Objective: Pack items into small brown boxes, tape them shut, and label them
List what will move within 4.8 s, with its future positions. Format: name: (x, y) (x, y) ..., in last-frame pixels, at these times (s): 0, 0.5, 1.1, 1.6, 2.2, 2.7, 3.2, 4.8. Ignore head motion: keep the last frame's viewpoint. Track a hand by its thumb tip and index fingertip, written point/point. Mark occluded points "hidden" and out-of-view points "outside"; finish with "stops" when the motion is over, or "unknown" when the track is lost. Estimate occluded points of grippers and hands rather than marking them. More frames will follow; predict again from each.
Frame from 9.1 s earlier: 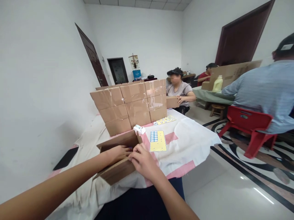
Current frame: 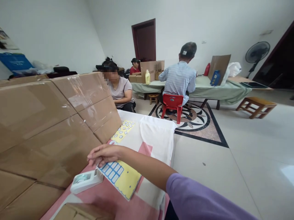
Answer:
small brown cardboard box: (78, 214) (86, 208) (98, 197) (73, 216) outside outside outside outside
yellow sheet with rows of blue-edged labels: (119, 175) (119, 175) (119, 175) (119, 175) (119, 175) (119, 175) (119, 175) (123, 192)
strip of clear tape: hidden hidden (84, 200) (85, 209) outside outside outside outside
right hand: (85, 161)/(88, 162) outside (94, 204)/(95, 207) (94, 202)/(90, 211) (89, 205)/(76, 187) outside outside (111, 171)/(107, 165)

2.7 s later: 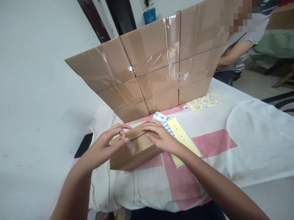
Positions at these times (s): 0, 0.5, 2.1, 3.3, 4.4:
small brown cardboard box: (134, 148) (133, 145) (143, 142) (147, 134) (147, 134)
yellow sheet with rows of blue-edged labels: (180, 141) (180, 141) (179, 151) (198, 142) (198, 141)
strip of clear tape: (130, 146) (136, 140) (136, 145) stops
left hand: (129, 139)/(123, 144) (138, 136)/(131, 138) (134, 138)/(133, 130) (208, 135)/(203, 126) (189, 123)/(190, 116)
right hand: (148, 134)/(140, 131) (148, 134)/(142, 131) (178, 128)/(176, 121) (193, 122)/(195, 122) (191, 119)/(191, 121)

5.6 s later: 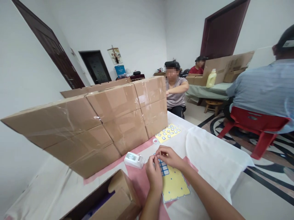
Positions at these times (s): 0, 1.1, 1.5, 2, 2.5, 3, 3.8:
small brown cardboard box: (106, 204) outside (102, 214) (100, 213) (107, 206) (111, 205) (110, 205)
small white label sticker: (157, 155) (121, 169) (115, 178) (120, 174) (132, 173) (137, 183) (145, 199)
left hand: (156, 157)/(158, 158) outside/(77, 208) (89, 209)/(92, 197) outside/(98, 206) outside/(99, 206) outside/(98, 207) outside/(98, 207)
right hand: (157, 156)/(156, 158) (124, 167)/(123, 163) (118, 172)/(118, 170) (123, 169)/(122, 168) (135, 170)/(134, 174) (137, 177)/(134, 181) (151, 193)/(148, 199)

